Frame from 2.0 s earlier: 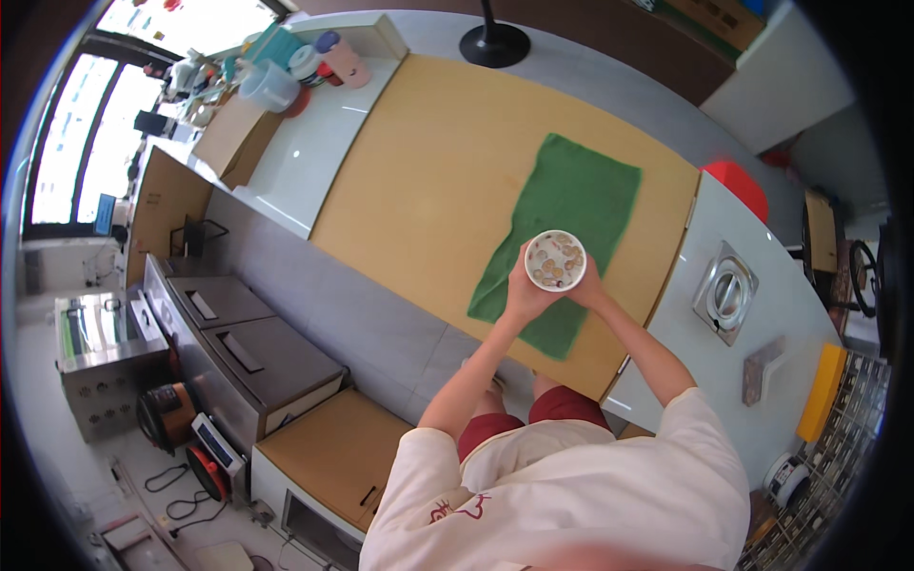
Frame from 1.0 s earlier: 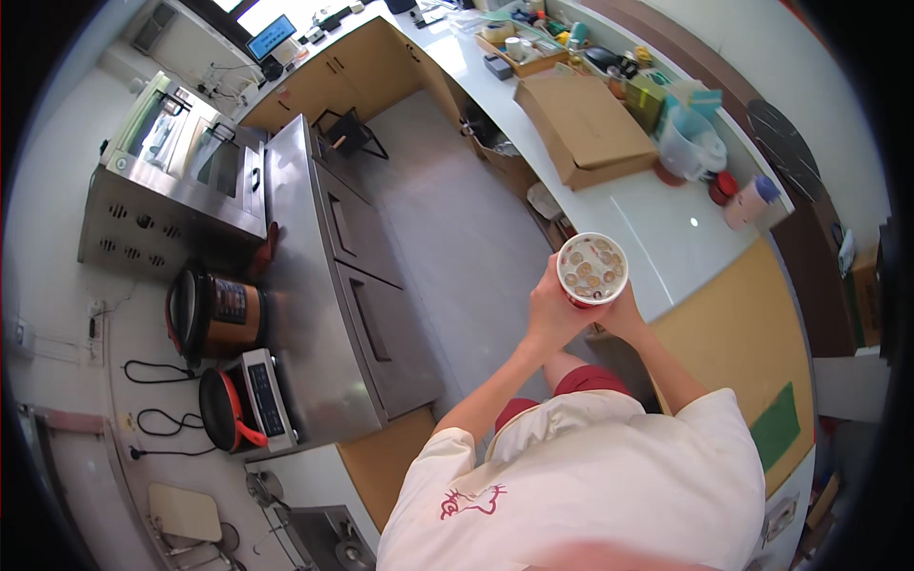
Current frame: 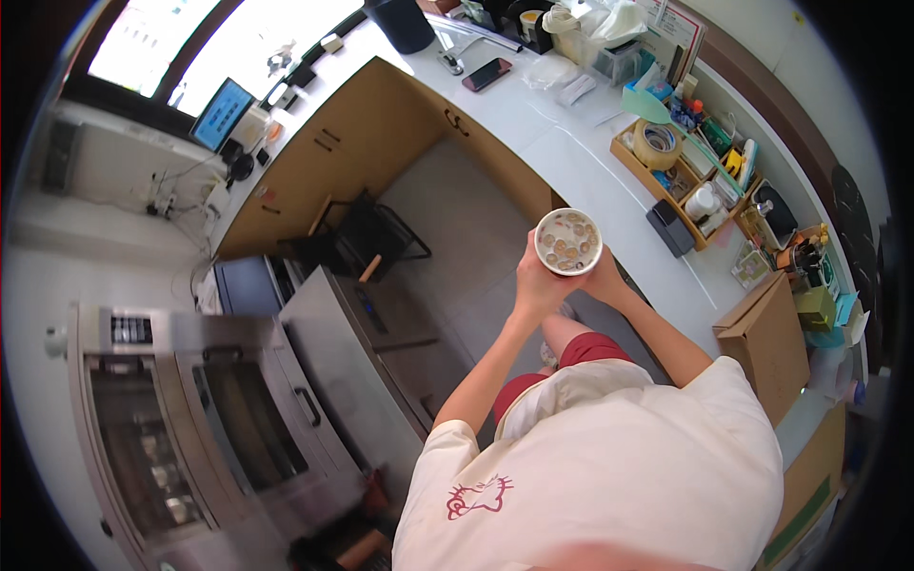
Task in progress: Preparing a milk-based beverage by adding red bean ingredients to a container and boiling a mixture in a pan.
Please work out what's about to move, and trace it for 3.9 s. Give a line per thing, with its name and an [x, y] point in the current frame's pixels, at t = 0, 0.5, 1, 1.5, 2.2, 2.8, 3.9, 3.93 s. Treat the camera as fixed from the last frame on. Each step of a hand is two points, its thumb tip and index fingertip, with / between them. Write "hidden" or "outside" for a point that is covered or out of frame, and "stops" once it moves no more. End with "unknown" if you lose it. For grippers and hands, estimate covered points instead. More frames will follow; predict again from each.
red paper cup of iced milk drink: [567, 243] [501, 132] [503, 100] [503, 97] [497, 73] stops
navy lunch bag with handles: [400, 23] [400, 23] [400, 23] [400, 23] [400, 23] [395, 19] [304, 375] [307, 377]
left hand: [591, 268]/[557, 228] [514, 150]/[499, 123] [505, 115]/[508, 95] [500, 110]/[512, 88] [397, 14]/[387, 13] outside [216, 380]/[225, 385] [220, 384]/[229, 388]
right hand: [560, 269]/[566, 240] [498, 149]/[512, 129] [496, 111]/[516, 99] [500, 105]/[519, 96] [586, 74]/[590, 65] [641, 81]/[649, 78] [328, 74]/[322, 71] [316, 86]/[311, 83]

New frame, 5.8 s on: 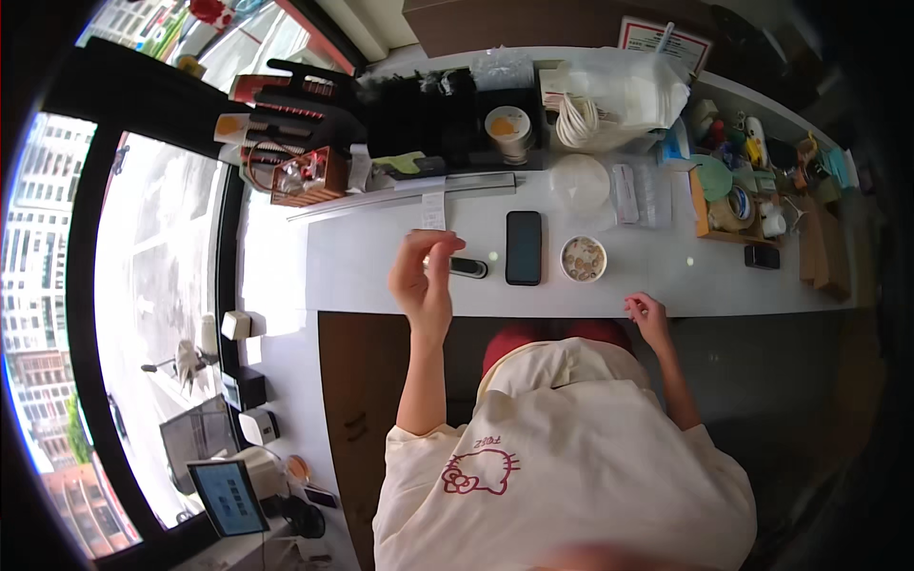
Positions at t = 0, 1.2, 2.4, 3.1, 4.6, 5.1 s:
round translucent leak-proof paper: hidden [573, 182] [579, 319] [583, 268] [575, 269] [573, 269]
left hand: [438, 248]/[442, 240] [534, 285]/[501, 252] [574, 349]/[581, 291] [594, 282]/[573, 231] [578, 296]/[567, 242] [451, 150]/[431, 125]
right hand: [630, 300]/[626, 298] [582, 213]/[580, 204] [617, 339]/[623, 329] [609, 253]/[611, 249] [562, 294]/[581, 243] [562, 295]/[579, 245]

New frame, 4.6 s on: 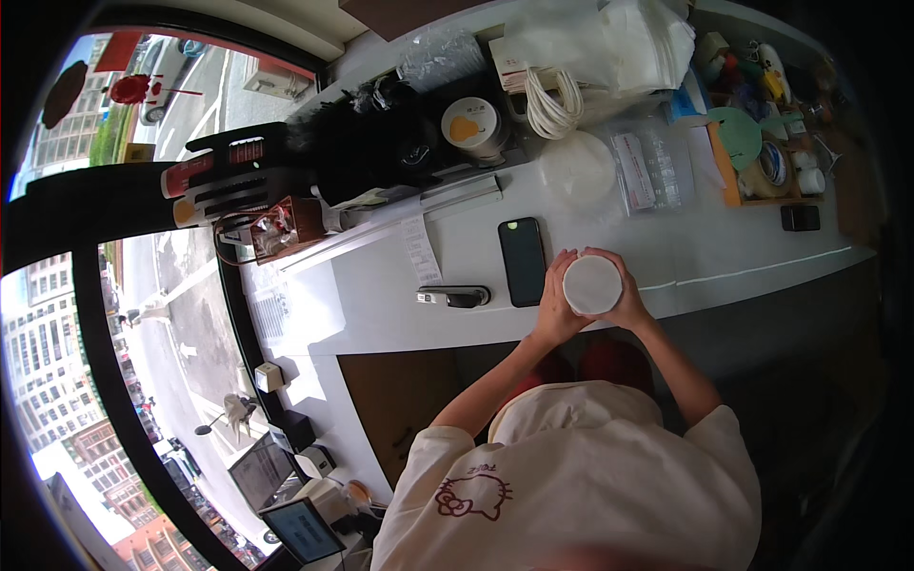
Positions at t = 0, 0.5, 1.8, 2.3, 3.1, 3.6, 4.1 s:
black plastic cup lid: hidden [412, 140] [602, 282] [602, 290] [603, 303] [602, 282] [596, 277]
left hand: [599, 312]/[578, 256] [427, 159]/[396, 136] [619, 298]/[616, 259] [621, 293]/[603, 265] [618, 300]/[596, 267] [618, 292]/[603, 254] [618, 285]/[592, 248]
right hand: [580, 314]/[595, 252] [579, 317]/[593, 255] [586, 303]/[595, 249] [566, 278]/[559, 269] [572, 279]/[564, 278] [600, 226]/[598, 237] [618, 230]/[607, 236]

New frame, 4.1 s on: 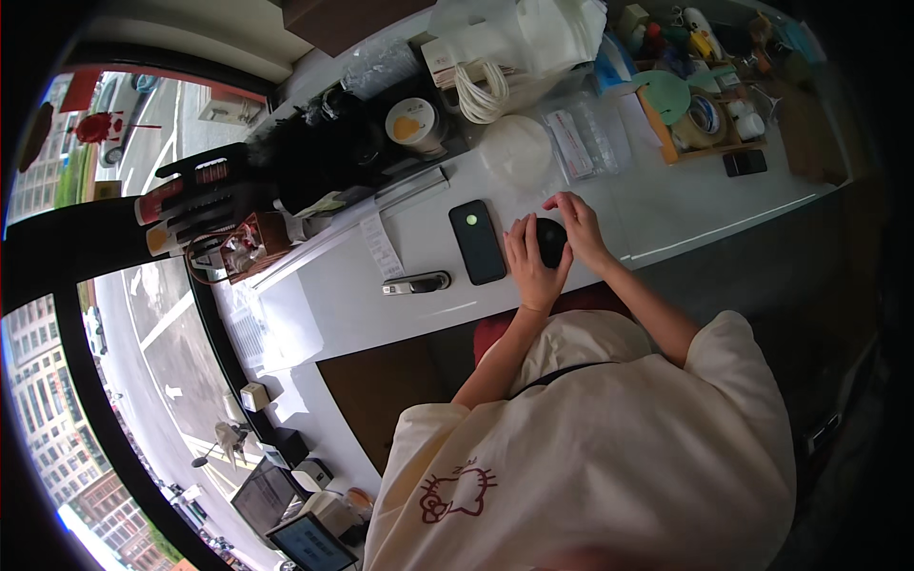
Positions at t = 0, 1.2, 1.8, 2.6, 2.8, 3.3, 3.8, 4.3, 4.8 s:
small black lid stopper: hidden hidden hidden hidden hidden hidden [290, 162] [518, 223] [531, 222]
left hand: [567, 247]/[535, 215] [560, 270]/[558, 226] [563, 260]/[555, 219] [566, 251]/[537, 218] [571, 256]/[539, 216] [404, 199]/[389, 185] [302, 164]/[301, 165] [528, 224]/[529, 213] [540, 224]/[536, 212]
right hand: [560, 197]/[550, 205] [552, 206]/[538, 205] [556, 193]/[549, 204] [554, 259]/[566, 233] [548, 253]/[562, 232] [558, 253]/[564, 225] [617, 258]/[633, 227] [592, 250]/[588, 238] [556, 272]/[546, 242]

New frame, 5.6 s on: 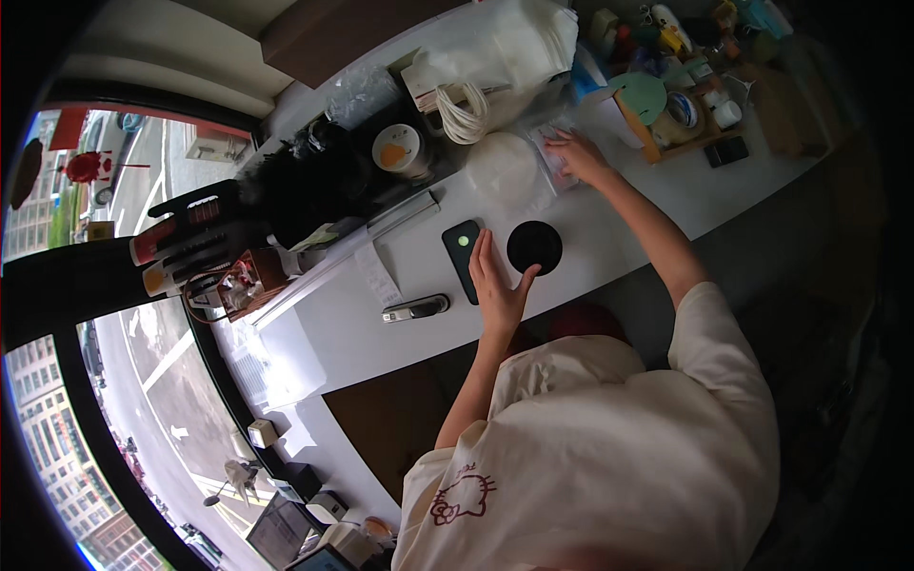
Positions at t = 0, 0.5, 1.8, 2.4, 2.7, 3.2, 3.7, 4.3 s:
white seal sticker with red print: [557, 157] [554, 254] [562, 303] [549, 276] [545, 255] [540, 251] stops
white sticker backing sheet: [557, 160] [551, 257] [529, 293] [572, 292] [567, 278] [583, 293] [631, 172] [622, 128]
left hand: [538, 265]/[488, 231] [537, 252]/[544, 252] [489, 282]/[502, 276] [534, 270]/[529, 263] [530, 243]/[516, 242] [559, 262]/[530, 230] [544, 268]/[531, 244] [465, 122]/[465, 121]
right hand: [567, 167]/[547, 144] [580, 284]/[567, 258] [575, 321]/[569, 287] [570, 288]/[568, 285] [561, 267]/[560, 270] [593, 282]/[586, 294] [648, 187]/[645, 184] [670, 231]/[667, 220]

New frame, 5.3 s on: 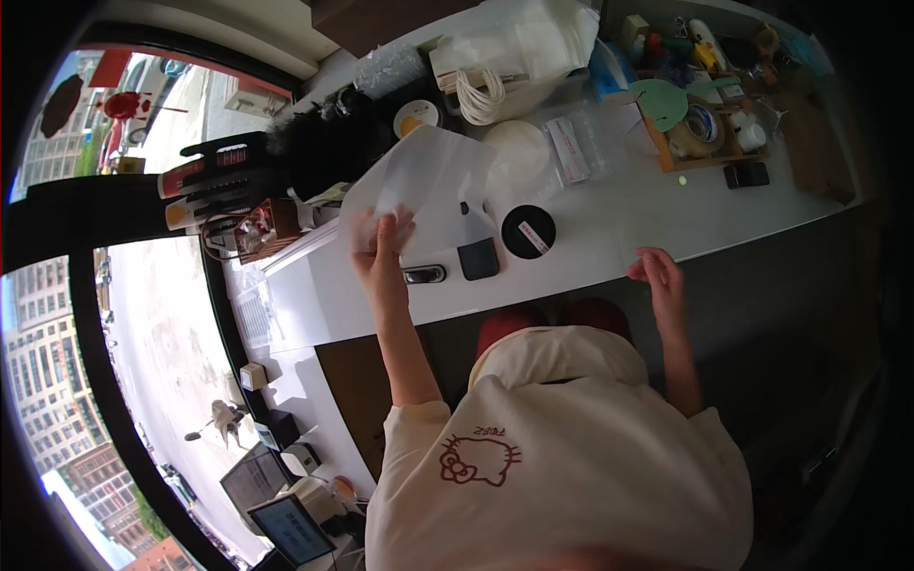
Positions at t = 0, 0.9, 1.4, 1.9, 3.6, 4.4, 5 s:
red paper cup of iced milk drink: [528, 233] [528, 233] [528, 233] [528, 233] [367, 285] [334, 288] [287, 291]
black plastic cup lid: [528, 231] [528, 231] [528, 231] [528, 231] [354, 284] [321, 288] [277, 291]
white seal sticker with red print: [533, 237] [533, 237] [533, 237] [533, 237] [355, 286] [321, 292] hidden
translucent plastic takeaway bag: [414, 193] [315, 393] [312, 415] [271, 378] [262, 298] [223, 303] [223, 303]
left hand: [388, 217]/[381, 210] [364, 387]/[369, 385] [353, 409]/[356, 404] [259, 389]/[250, 391] [335, 287]/[325, 268] [310, 288]/[300, 271] [307, 289]/[292, 273]
right hand: [643, 259]/[631, 255] [364, 403]/[378, 389] [351, 377]/[346, 374] [528, 267]/[554, 253] [363, 296]/[367, 270] [366, 291]/[368, 275] [309, 291]/[315, 302]

